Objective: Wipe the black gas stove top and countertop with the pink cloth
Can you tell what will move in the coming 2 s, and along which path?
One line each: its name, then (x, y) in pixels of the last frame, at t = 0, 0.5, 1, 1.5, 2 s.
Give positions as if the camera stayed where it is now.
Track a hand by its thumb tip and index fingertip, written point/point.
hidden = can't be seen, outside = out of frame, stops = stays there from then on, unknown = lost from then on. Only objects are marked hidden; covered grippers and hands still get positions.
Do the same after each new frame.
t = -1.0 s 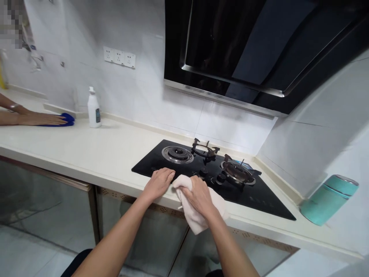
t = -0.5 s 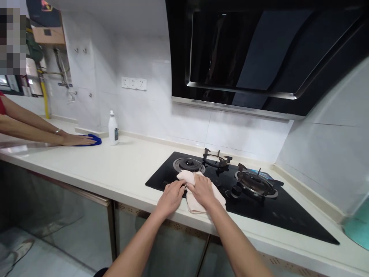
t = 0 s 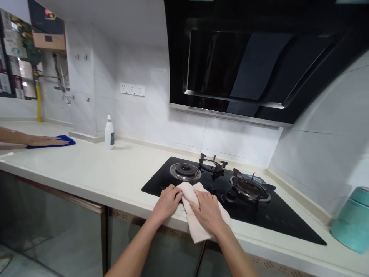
pink cloth: (202, 211) (221, 222) (203, 214) (199, 212) (187, 204)
left hand: (182, 193)/(182, 196) (183, 195)/(183, 197) (182, 191)/(183, 186) (180, 192)/(179, 192) (197, 200)/(195, 190)
right hand: (193, 202)/(194, 192) (214, 207)/(214, 204) (190, 200)/(190, 195) (240, 206)/(236, 206) (244, 211)/(244, 208)

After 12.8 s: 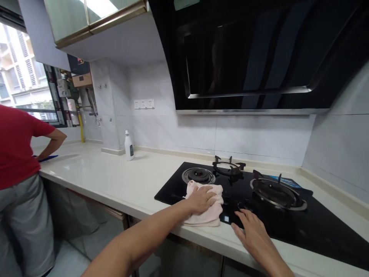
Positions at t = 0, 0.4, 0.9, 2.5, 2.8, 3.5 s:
pink cloth: (204, 203) (218, 186) (221, 184) (141, 192) (141, 197) (116, 189)
left hand: (214, 200)/(216, 196) (226, 185)/(228, 183) (230, 184)/(230, 180) (150, 188)/(147, 181) (150, 195)/(149, 186) (127, 182)/(122, 178)

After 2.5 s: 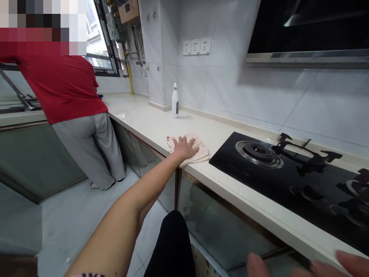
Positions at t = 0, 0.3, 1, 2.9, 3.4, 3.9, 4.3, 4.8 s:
pink cloth: (189, 149) (190, 154) (165, 140) hidden hidden (223, 165) stops
left hand: (200, 148)/(194, 140) (201, 155)/(198, 145) (176, 136)/(169, 131) unknown

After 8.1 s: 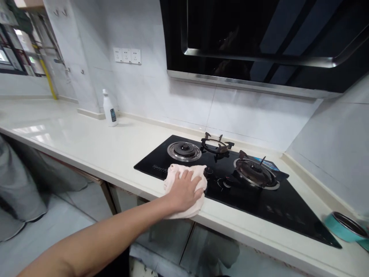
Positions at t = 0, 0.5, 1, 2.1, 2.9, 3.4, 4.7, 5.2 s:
pink cloth: (186, 189) (234, 212) (234, 211) (234, 211) (234, 211) (234, 212) (204, 202) (124, 169)
teal thermos bottle: (366, 242) outside outside outside outside outside outside hidden
left hand: (203, 189)/(202, 178) (255, 230)/(255, 214) (258, 227)/(258, 211) (257, 226)/(257, 210) (258, 226)/(258, 211) (257, 225)/(257, 210) (220, 214)/(222, 199) (136, 163)/(137, 157)

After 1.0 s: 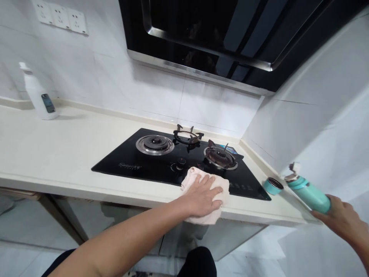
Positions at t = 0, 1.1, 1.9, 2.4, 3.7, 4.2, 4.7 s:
pink cloth: (205, 195) (204, 195) (205, 195) (204, 196) (178, 194) (74, 177) (153, 165)
teal thermos bottle: (311, 195) (311, 198) (307, 197) (303, 186) (297, 189) hidden hidden
left hand: (223, 203)/(223, 191) (223, 203)/(222, 190) (223, 203)/(223, 190) (223, 202)/(222, 190) (193, 202)/(194, 188) (93, 167)/(94, 160) (163, 164)/(167, 157)
right hand: (313, 204)/(322, 199) (325, 212)/(326, 202) (310, 206)/(319, 200) (289, 185)/(298, 189) (227, 186)/(229, 180) (207, 190)/(209, 184) (206, 192)/(207, 185)

